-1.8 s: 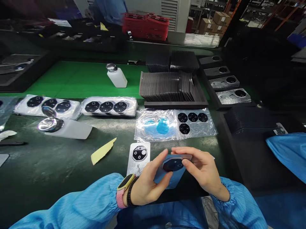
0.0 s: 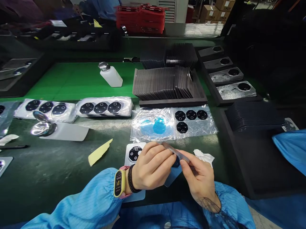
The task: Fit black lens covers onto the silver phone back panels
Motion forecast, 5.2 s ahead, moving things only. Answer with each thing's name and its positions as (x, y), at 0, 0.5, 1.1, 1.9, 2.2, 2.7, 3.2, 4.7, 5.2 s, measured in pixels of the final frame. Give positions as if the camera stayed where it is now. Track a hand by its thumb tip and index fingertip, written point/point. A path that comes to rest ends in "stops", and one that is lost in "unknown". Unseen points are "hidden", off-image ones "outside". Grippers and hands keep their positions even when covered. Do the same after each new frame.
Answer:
silver phone back panel: (174, 167) (171, 171) (169, 169) (172, 165) (171, 164) (170, 164) (165, 166) (165, 166) (165, 159)
black octagonal lens cover: (175, 162) (174, 160) (172, 156) (174, 149) (173, 147) (174, 147) (173, 147) (177, 142) (196, 127)
left hand: (168, 160)/(176, 159) (169, 157)/(177, 157) (167, 148)/(171, 150) (172, 162)/(172, 143) (170, 160)/(171, 142) (170, 159)/(172, 138) (166, 158)/(169, 134) (168, 157)/(168, 132) (167, 150)/(167, 123)
right hand: (179, 159)/(169, 149) (179, 157)/(169, 148) (179, 153)/(170, 146) (180, 137)/(175, 133) (177, 140)/(174, 143) (179, 145)/(176, 146) (178, 144)/(175, 145) (179, 140)/(178, 135) (201, 124)/(201, 119)

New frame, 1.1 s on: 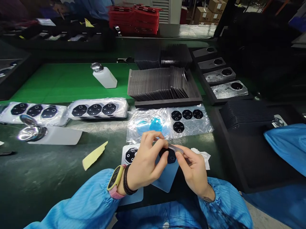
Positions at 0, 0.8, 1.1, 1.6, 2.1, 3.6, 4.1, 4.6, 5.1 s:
silver phone back panel: (166, 169) (169, 165) (168, 164) (168, 164) (162, 166) (162, 166) (162, 159) (164, 170) (164, 164)
black octagonal lens cover: (168, 156) (171, 149) (170, 147) (171, 147) (170, 146) (173, 142) (192, 126) (185, 123) (187, 117)
left hand: (164, 148)/(168, 150) (169, 162)/(168, 143) (167, 160)/(168, 142) (167, 159)/(169, 138) (163, 158)/(166, 134) (165, 157)/(165, 132) (164, 150)/(163, 124) (164, 148)/(167, 105) (170, 138)/(170, 117)
right hand: (176, 152)/(167, 146) (176, 137)/(171, 133) (174, 140)/(171, 143) (176, 145)/(173, 146) (175, 143)/(172, 145) (176, 139)/(175, 135) (195, 123)/(196, 118) (194, 117)/(192, 112) (192, 110)/(191, 105)

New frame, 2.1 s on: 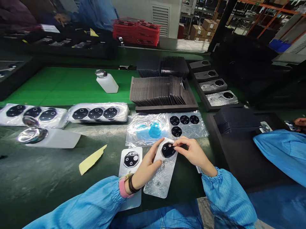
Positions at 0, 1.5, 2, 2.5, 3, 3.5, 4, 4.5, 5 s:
silver phone back panel: (161, 169) (161, 170) (162, 161) (167, 166) (167, 161) (167, 161) (167, 162) (167, 165) (164, 167)
black octagonal lens cover: (169, 149) (172, 145) (190, 130) (186, 125) (187, 120) (188, 123) (190, 125) (184, 127) (177, 136)
left hand: (162, 161)/(165, 138) (164, 160)/(164, 136) (163, 152)/(163, 128) (167, 147)/(170, 110) (172, 139)/(173, 120) (172, 141)/(170, 124) (171, 142)/(170, 125) (169, 148)/(171, 124) (167, 149)/(173, 119)
right hand: (174, 147)/(171, 148) (175, 142)/(174, 138) (193, 126)/(194, 122) (193, 120)/(191, 116) (191, 114)/(190, 111) (193, 117)/(192, 113) (194, 118)/(194, 114) (189, 119)/(188, 117) (183, 128)/(180, 127)

